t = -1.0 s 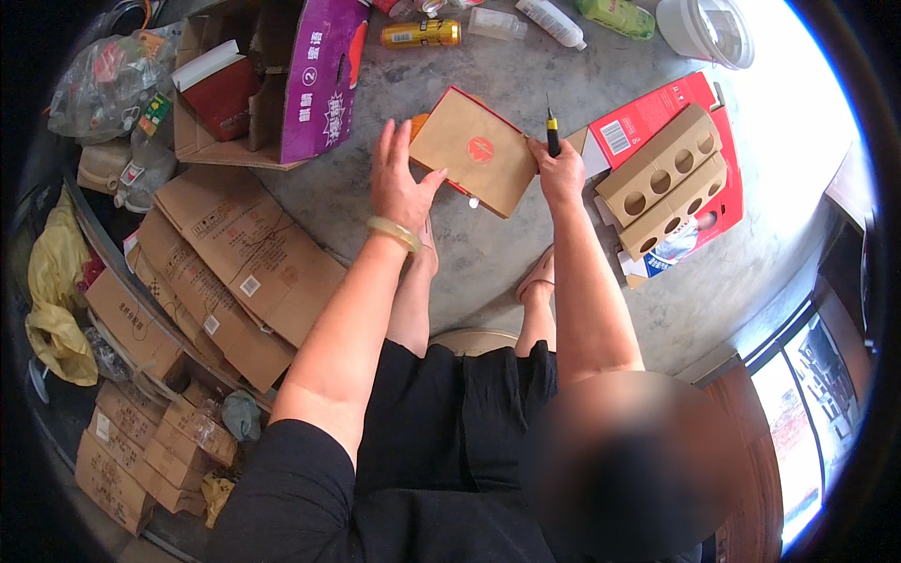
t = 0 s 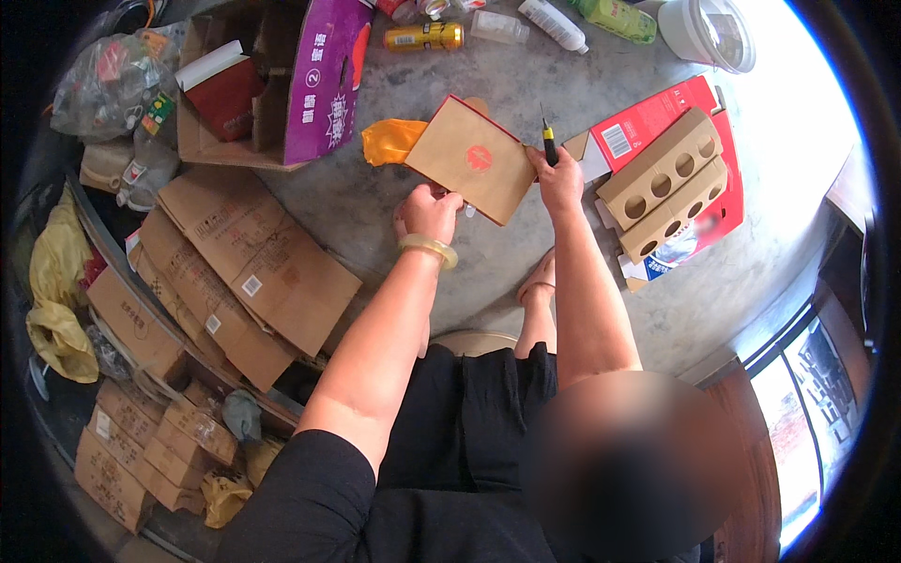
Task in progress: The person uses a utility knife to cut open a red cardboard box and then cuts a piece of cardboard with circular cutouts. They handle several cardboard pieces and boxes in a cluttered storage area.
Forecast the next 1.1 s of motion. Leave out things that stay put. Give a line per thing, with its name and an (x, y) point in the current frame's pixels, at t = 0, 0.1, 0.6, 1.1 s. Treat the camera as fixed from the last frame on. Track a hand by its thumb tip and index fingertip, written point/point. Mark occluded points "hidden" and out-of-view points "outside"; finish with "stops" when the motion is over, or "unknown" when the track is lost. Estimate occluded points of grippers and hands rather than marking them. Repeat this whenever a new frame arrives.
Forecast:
black and yellow utility knife: (549, 144) (551, 144) (513, 151) (478, 160)
right hand: (528, 148)/(544, 163) (528, 148)/(545, 164) (518, 171)/(530, 157) (481, 186)/(498, 165)

